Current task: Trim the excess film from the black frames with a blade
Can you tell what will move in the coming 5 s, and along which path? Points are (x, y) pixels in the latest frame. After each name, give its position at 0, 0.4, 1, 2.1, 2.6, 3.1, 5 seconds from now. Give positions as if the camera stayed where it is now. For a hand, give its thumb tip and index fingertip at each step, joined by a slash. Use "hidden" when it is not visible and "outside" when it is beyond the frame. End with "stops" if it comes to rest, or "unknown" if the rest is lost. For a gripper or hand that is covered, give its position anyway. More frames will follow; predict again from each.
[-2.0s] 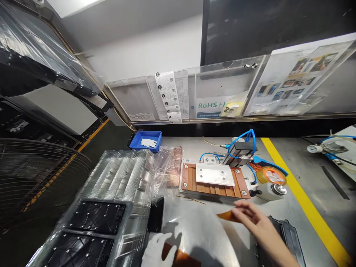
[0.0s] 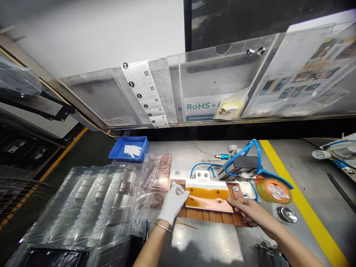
black plastic display frame: (273, 257) (273, 257) (273, 257) (273, 257) (273, 257) (273, 257) outside
right hand: (225, 198)/(238, 209) (243, 207)/(253, 212) (232, 201)/(234, 203) (232, 204)/(237, 206) (254, 217)/(250, 210) (261, 218)/(255, 213) outside/(271, 265)

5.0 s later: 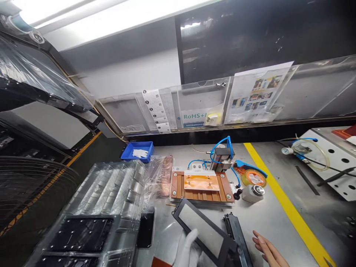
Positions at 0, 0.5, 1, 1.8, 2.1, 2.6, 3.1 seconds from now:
black plastic display frame: (202, 231) (203, 199) (201, 180) (201, 181) (201, 182) (204, 225) (205, 227)
left hand: (201, 229)/(201, 223) (203, 205)/(199, 203) (200, 196)/(200, 191) (184, 182)/(183, 176) (186, 182)/(186, 184) (171, 210)/(176, 208) (203, 246)/(206, 241)

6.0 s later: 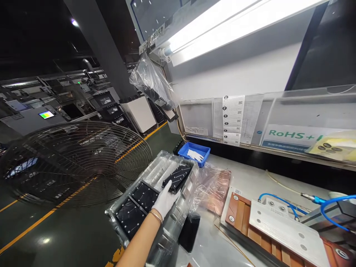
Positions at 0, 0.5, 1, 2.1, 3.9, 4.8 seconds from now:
amber film sheet: hidden hidden (244, 261) outside outside (283, 256)

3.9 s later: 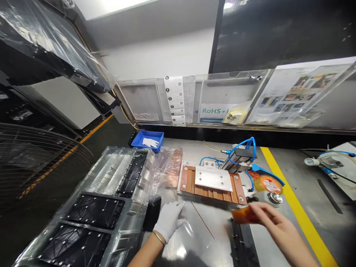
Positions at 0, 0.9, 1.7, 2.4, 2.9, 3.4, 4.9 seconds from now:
amber film sheet: (245, 215) (214, 197) (214, 176) stops
left hand: (186, 221)/(187, 208) (195, 185)/(192, 191) (195, 173)/(193, 174) stops
right hand: (251, 206)/(249, 208) (235, 194)/(237, 209) (227, 173)/(235, 183) stops

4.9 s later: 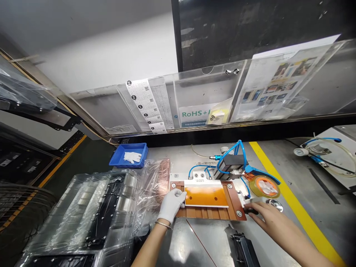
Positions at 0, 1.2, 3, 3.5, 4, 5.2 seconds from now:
black plastic display frame: (244, 251) (244, 251) (223, 256) (208, 211) (207, 198) (213, 241)
left hand: (185, 192)/(184, 198) (186, 192)/(184, 197) (221, 258)/(221, 247) (210, 223)/(218, 223) (216, 224)/(214, 212) (189, 236)/(182, 228)
right hand: (249, 214)/(243, 209) (238, 209)/(232, 202) unknown

